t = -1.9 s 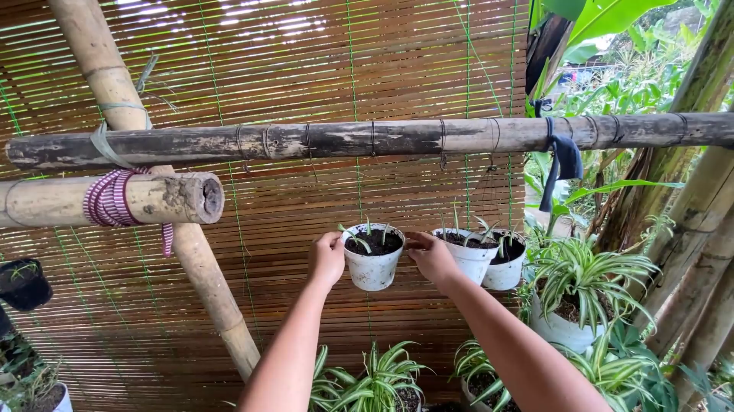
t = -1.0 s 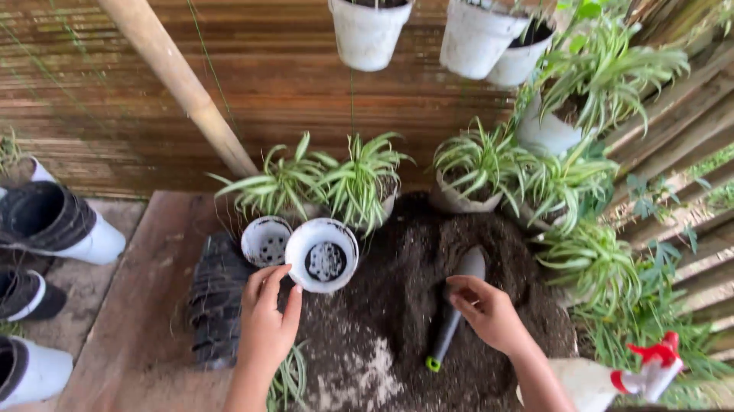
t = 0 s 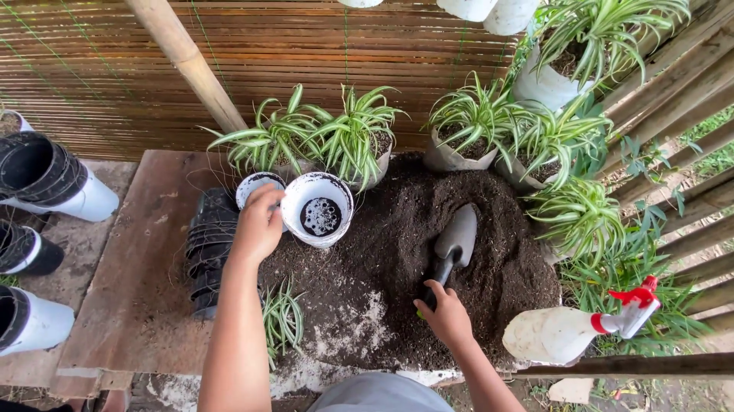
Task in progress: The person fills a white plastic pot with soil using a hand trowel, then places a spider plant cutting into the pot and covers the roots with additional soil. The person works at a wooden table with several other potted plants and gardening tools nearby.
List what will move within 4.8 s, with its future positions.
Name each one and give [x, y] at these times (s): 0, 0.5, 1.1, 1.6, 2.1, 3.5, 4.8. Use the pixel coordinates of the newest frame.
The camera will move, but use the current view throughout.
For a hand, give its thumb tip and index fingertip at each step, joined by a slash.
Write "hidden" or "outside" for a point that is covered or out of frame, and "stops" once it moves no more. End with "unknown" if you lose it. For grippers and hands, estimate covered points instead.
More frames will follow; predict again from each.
white plastic pot with wire hanger: [317, 209] [318, 207] [299, 188] [278, 316] [281, 368] [338, 336] [372, 308]
hand trowel with black and green handle: [450, 254] [456, 253] [488, 251] [434, 339] [433, 284] [462, 271] [472, 314]
left hand: [277, 212]/[286, 195] [283, 191]/[283, 189] [249, 191]/[240, 185] [232, 322]/[225, 309] [236, 360]/[237, 346] [307, 348]/[305, 322] [339, 306]/[327, 283]
right hand: [416, 302]/[426, 282] [434, 306]/[440, 285] [491, 303]/[494, 295] [466, 358]/[457, 346] [459, 305]/[452, 293] [477, 293]/[461, 288] [474, 350]/[480, 327]

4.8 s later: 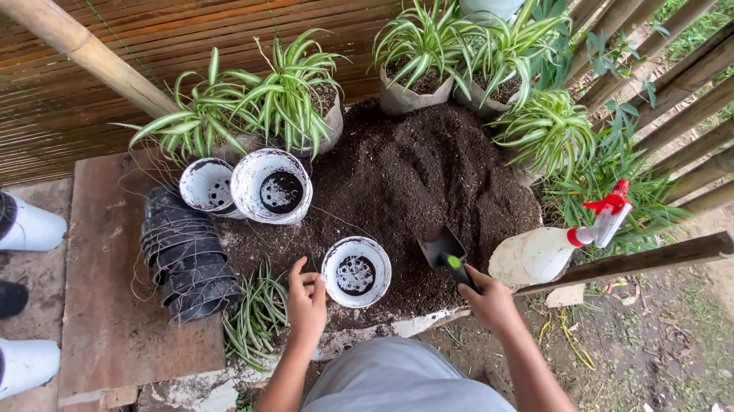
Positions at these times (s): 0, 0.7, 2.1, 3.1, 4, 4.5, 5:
hand trowel with black and green handle: [450, 259] [463, 191] [451, 234] [455, 242] [374, 264] [455, 246] [458, 270]
left hand: [321, 278]/[304, 259] [378, 307]/[324, 255] [377, 295]/[322, 247] [375, 295]/[322, 244] [372, 293]/[320, 245] stops
right hand: [461, 290]/[464, 266] [476, 229]/[475, 200] [468, 258]/[472, 241] [490, 241]/[472, 235] [376, 280]/[365, 264] [475, 258]/[473, 242] [476, 281]/[472, 273]

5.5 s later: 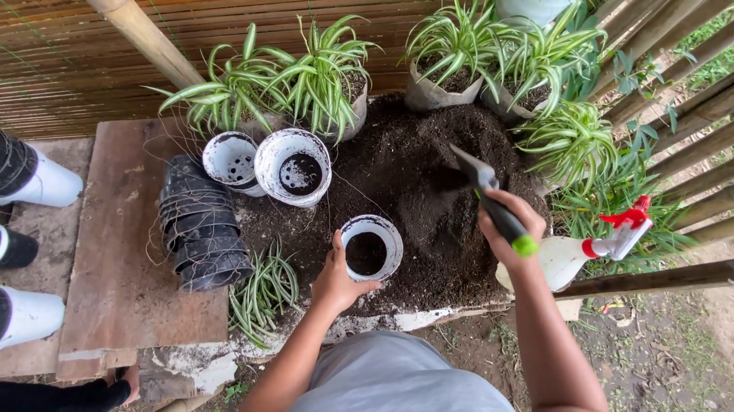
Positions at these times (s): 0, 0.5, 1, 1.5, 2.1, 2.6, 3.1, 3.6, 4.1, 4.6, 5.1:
hand trowel with black and green handle: [487, 191] [476, 231] [477, 267] [488, 229] [451, 248] [433, 243] [393, 256] [502, 235] [458, 221] [445, 213] [485, 219]
right hand: [480, 213]/[487, 193] [466, 256]/[471, 237] [496, 282]/[493, 276] [509, 244]/[507, 234] [486, 249]/[475, 240] [451, 245]/[448, 234] [399, 273]/[389, 256] [517, 247]/[521, 237] [459, 238]/[459, 221] [447, 232]/[449, 217] [498, 231]/[503, 225]

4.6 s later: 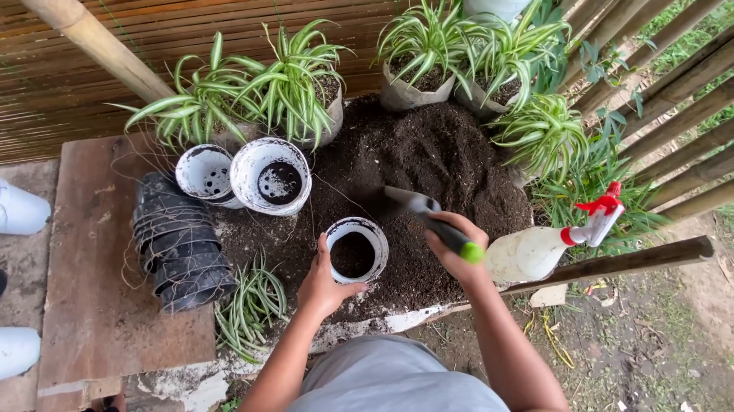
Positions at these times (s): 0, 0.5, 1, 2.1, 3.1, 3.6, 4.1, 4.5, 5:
white plastic pot with wire hanger: [356, 251] [354, 251] [352, 258] [328, 301] [352, 254] stops
hand trowel with black and green handle: [427, 214] [467, 216] [472, 290] [436, 226] [485, 279] [454, 250] [467, 189] [491, 220] [467, 285]
left hand: [372, 288]/[321, 235] [372, 289]/[320, 234] [364, 292]/[317, 241] [339, 338]/[289, 282] [370, 293]/[314, 241] [371, 291]/[316, 239] [369, 290]/[316, 240] stops
right hand: [430, 233]/[431, 218] [480, 228]/[484, 221] [507, 288]/[497, 294] [465, 225]/[457, 232] [510, 291]/[504, 282] [468, 253]/[465, 246] [464, 197]/[469, 182] [503, 231]/[504, 217] [489, 293]/[484, 291]

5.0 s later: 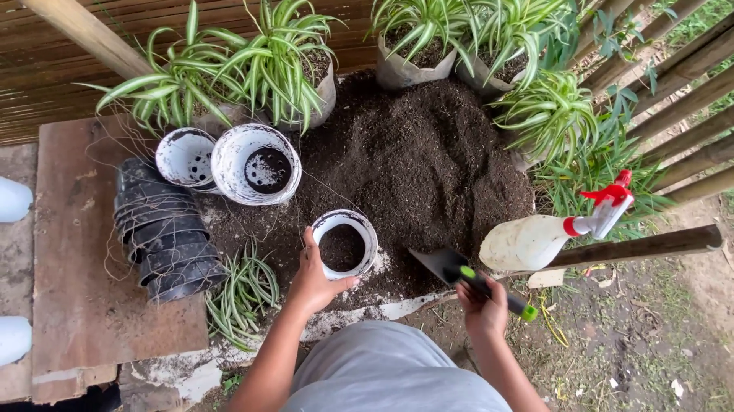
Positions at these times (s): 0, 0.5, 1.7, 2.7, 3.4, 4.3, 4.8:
hand trowel with black and green handle: [464, 272] [470, 228] [444, 270] [479, 153] [489, 305] [482, 191] [458, 147]
right hand: [486, 281]/[482, 278] [494, 240]/[489, 229] [472, 273]/[464, 271] [477, 169]/[485, 153] [518, 310]/[511, 309] [495, 207]/[501, 192] [461, 159]/[461, 140]

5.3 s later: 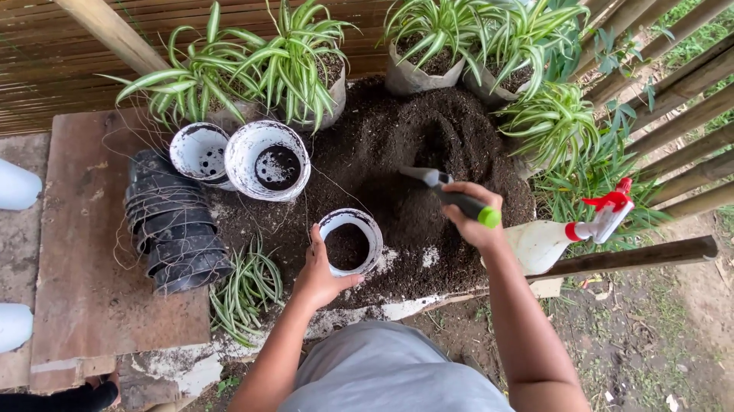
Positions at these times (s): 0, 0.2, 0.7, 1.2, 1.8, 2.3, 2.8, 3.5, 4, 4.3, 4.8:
white plastic pot with wire hanger: [349, 243] [350, 241] [350, 241] [350, 241] [349, 241] [347, 258] [344, 266] [366, 239] [369, 236] stops
hand trowel with black and green handle: [446, 190] [442, 219] [466, 284] [454, 240] [491, 148] [450, 277] [422, 225] [496, 208] [475, 235] [473, 221] [469, 231]
left hand: [366, 276]/[313, 224] [367, 280]/[313, 226] [364, 275]/[312, 222] [368, 277]/[315, 222] [367, 279]/[315, 225] [361, 298]/[309, 240] [357, 304]/[308, 245] [381, 278]/[335, 216] [383, 277]/[335, 217] [386, 275]/[336, 214] [388, 270]/[337, 210]
right hand: [446, 208]/[444, 193] [439, 240]/[441, 222] [492, 291]/[492, 294] [477, 248]/[469, 241] [482, 167]/[496, 146] [480, 269]/[466, 272] [447, 226]/[440, 227] [528, 221]/[514, 216] [489, 250]/[491, 245] [490, 235]/[489, 228] [508, 244]/[497, 232]

